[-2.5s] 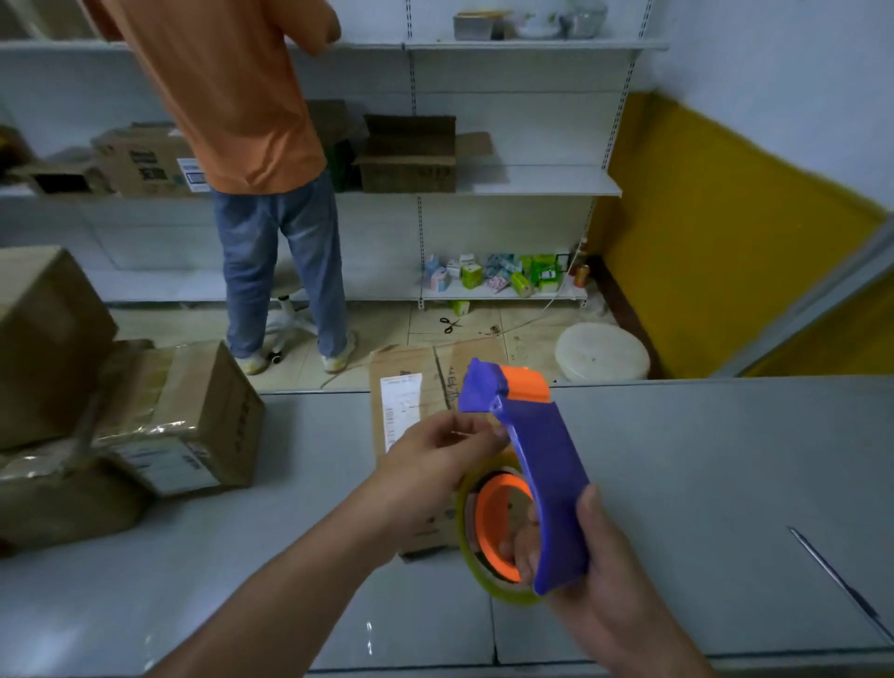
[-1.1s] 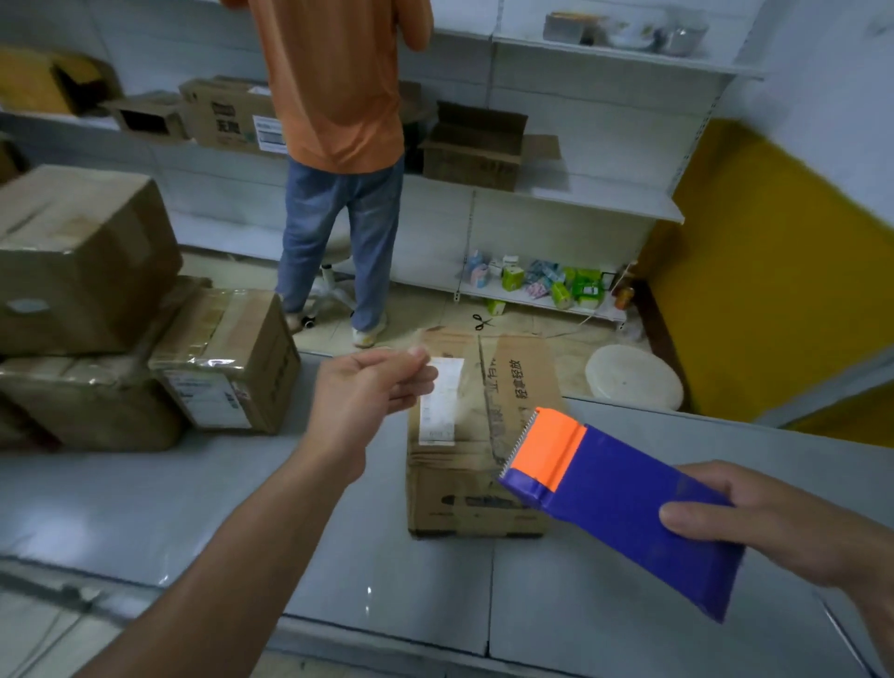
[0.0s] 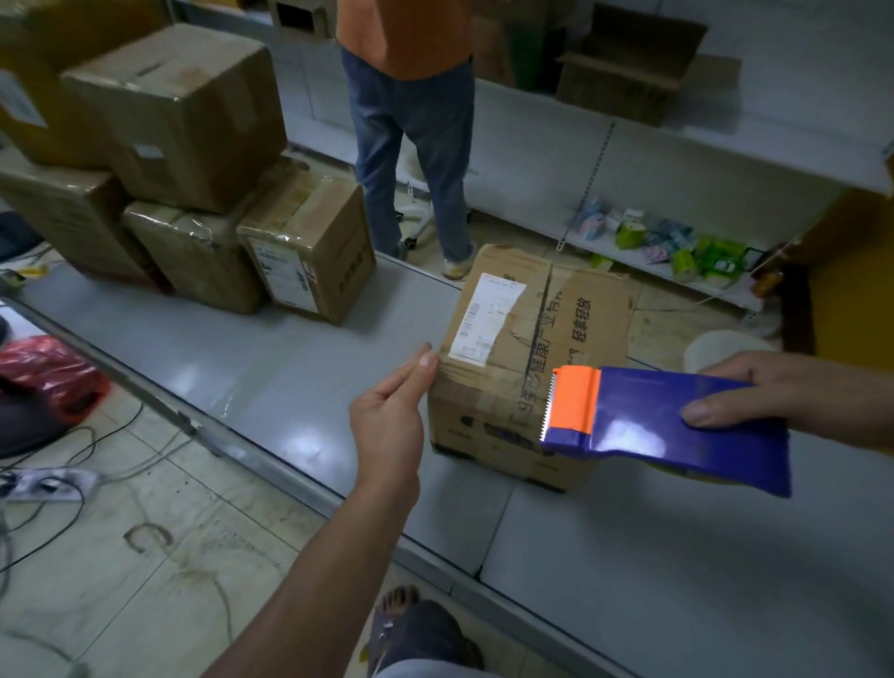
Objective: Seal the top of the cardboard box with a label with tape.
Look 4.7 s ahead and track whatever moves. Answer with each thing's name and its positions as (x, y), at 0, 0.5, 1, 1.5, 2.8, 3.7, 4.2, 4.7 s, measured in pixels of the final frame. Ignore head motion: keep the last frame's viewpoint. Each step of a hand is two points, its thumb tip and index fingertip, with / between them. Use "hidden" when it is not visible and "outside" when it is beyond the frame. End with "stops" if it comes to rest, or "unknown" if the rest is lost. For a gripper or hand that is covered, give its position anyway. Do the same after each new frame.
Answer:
blue and orange tape dispenser: (657, 424) (651, 425) (650, 427) (658, 429) (758, 509) (769, 482) (691, 497) (671, 487)
left hand: (430, 356)/(433, 345) (432, 364)/(424, 351) (438, 352)/(448, 335) (397, 312)/(385, 284) (601, 327)/(585, 287) (622, 378)/(622, 324) (613, 378)/(616, 324) (612, 343)/(622, 330)
right hand: (700, 430)/(670, 437) (682, 429)/(664, 442) (684, 440)/(658, 443) (690, 439)/(666, 447) (811, 536)/(754, 535) (738, 453)/(771, 475) (674, 507)/(712, 529) (648, 515)/(688, 528)

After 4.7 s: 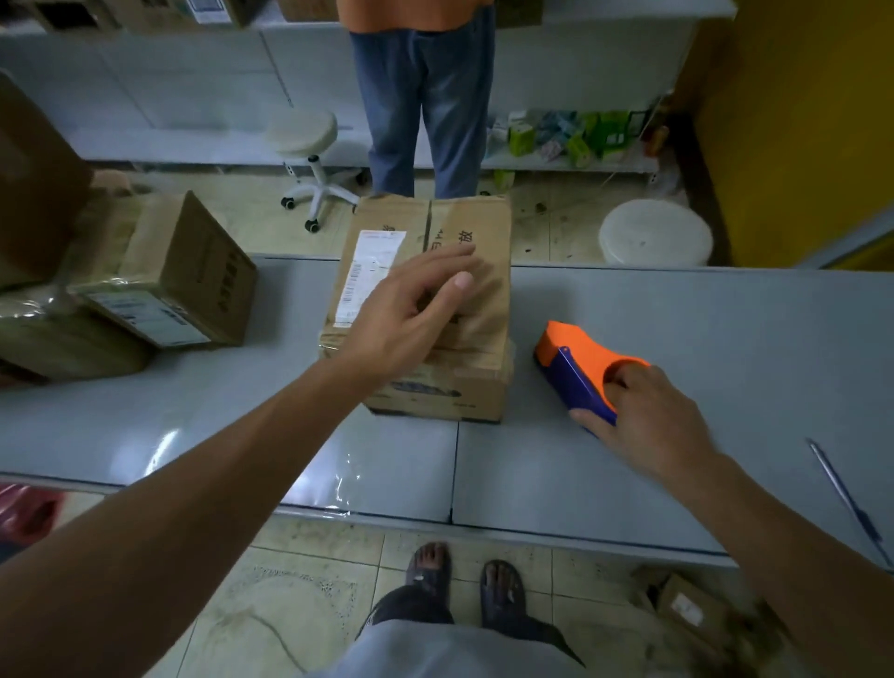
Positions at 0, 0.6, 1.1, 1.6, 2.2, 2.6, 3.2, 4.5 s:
cardboard box with white label and Chinese print: (423, 308) (423, 308) (423, 308) (423, 308) (422, 307) (426, 306) (419, 336) (367, 289)
left hand: (466, 269)/(480, 251) (411, 360)/(425, 292) (322, 295)/(325, 259) (371, 357)/(332, 266) (314, 280)/(343, 271) (398, 289)/(354, 231) (355, 303)/(376, 242) (370, 304)/(407, 264)
right hand: (576, 406)/(614, 402) (429, 353)/(439, 308) (491, 313)/(493, 275) (421, 355)/(476, 280) (459, 324)/(494, 290) (435, 327)/(498, 296) (470, 249)/(499, 225) (571, 368)/(603, 363)

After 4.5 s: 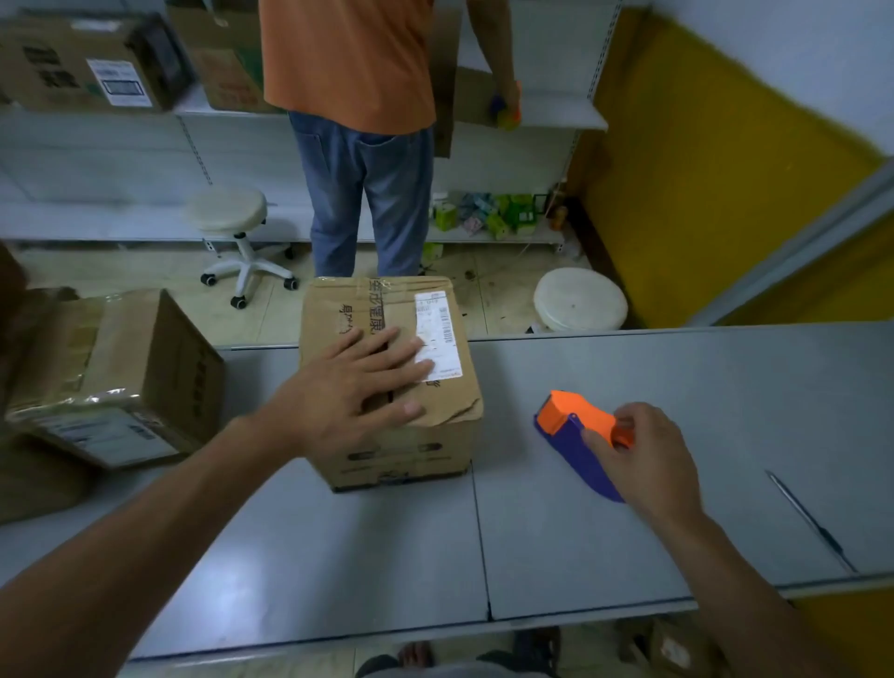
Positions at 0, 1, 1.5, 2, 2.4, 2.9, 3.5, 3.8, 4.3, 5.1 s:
blue and orange tape dispenser: (590, 440) (588, 439) (539, 458) (538, 462) (554, 445) (585, 420) (497, 385) (464, 387) (460, 397) (458, 399)
left hand: (416, 402)/(435, 356) (442, 376)/(439, 332) (553, 420)/(530, 413) (488, 403)/(495, 412) (466, 368)/(480, 379) (376, 286)/(385, 299) (274, 389)/(281, 391) (270, 407)/(270, 410) (288, 425)/(293, 426) (248, 396)/(251, 354)
right hand: (585, 436)/(611, 427) (640, 432)/(591, 433) (601, 490)/(536, 467) (611, 513)/(535, 502) (615, 507)/(535, 480) (620, 464)/(574, 448) (517, 396)/(515, 398) (480, 396)/(490, 400) (474, 410)/(490, 409) (472, 413)/(493, 413)

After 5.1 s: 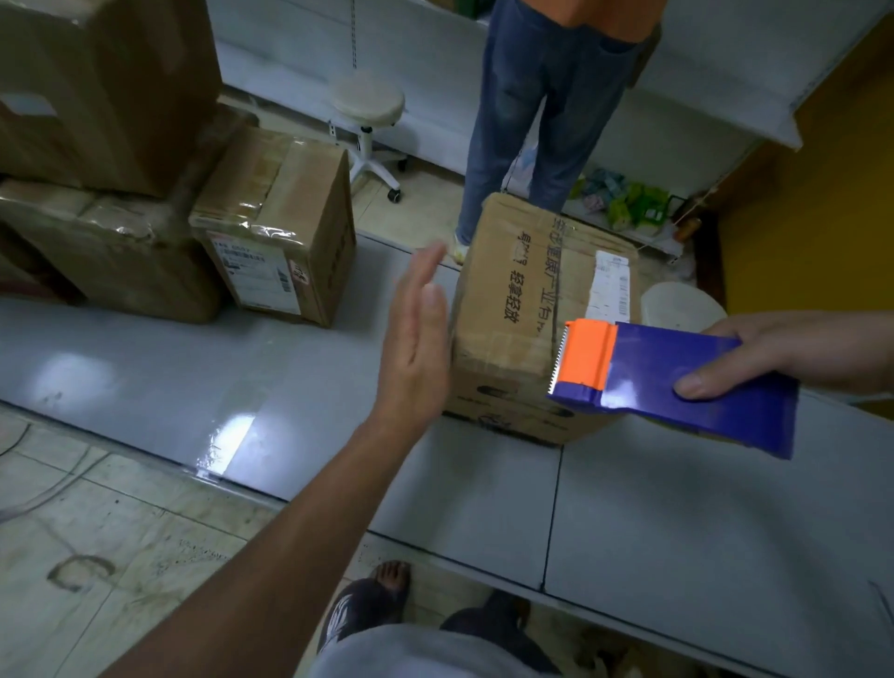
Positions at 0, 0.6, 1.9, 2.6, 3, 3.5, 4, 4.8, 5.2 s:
blue and orange tape dispenser: (670, 382) (677, 389) (765, 437) (700, 463) (675, 454) (695, 467) stops
left hand: (433, 288)/(443, 247) (567, 281)/(567, 248) (574, 292)/(563, 250) (584, 296)/(564, 253) (588, 290)/(572, 258) (589, 383)/(591, 309) (564, 351)/(547, 299) (535, 362)/(472, 272) (482, 336)/(467, 274)
right hand: (694, 403)/(672, 409) (697, 407)/(674, 409) (809, 453)/(756, 454) (693, 476)/(729, 480) (661, 485)/(688, 461) (585, 374)/(583, 305) (618, 350)/(619, 314) (582, 367)/(650, 323) (647, 363)/(655, 328)

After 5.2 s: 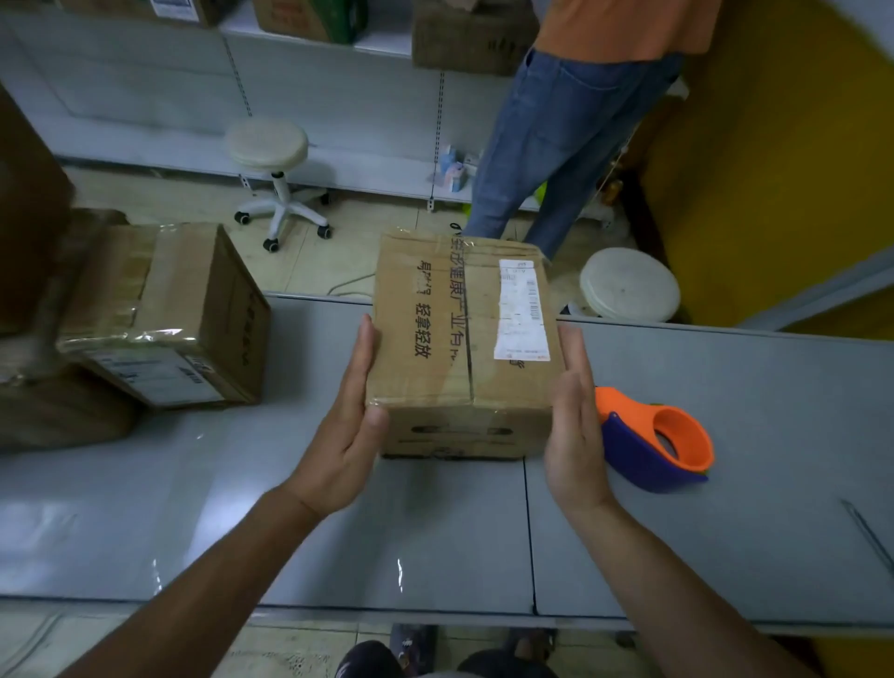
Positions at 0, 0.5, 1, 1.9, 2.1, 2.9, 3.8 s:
cardboard box with white label and Chinese print: (464, 345) (461, 345) (457, 343) (466, 341) (466, 341) (401, 343) hidden
left hand: (382, 392)/(364, 324) (362, 363)/(363, 326) (404, 338)/(376, 290) (425, 219)/(426, 206) (379, 238)/(350, 216) (293, 350)/(268, 301) unknown
right hand: (560, 367)/(565, 325) (550, 373)/(544, 340) (521, 350)/(548, 304) (505, 242)/(537, 228) (559, 259)/(569, 249) (501, 353)/(500, 312) unknown

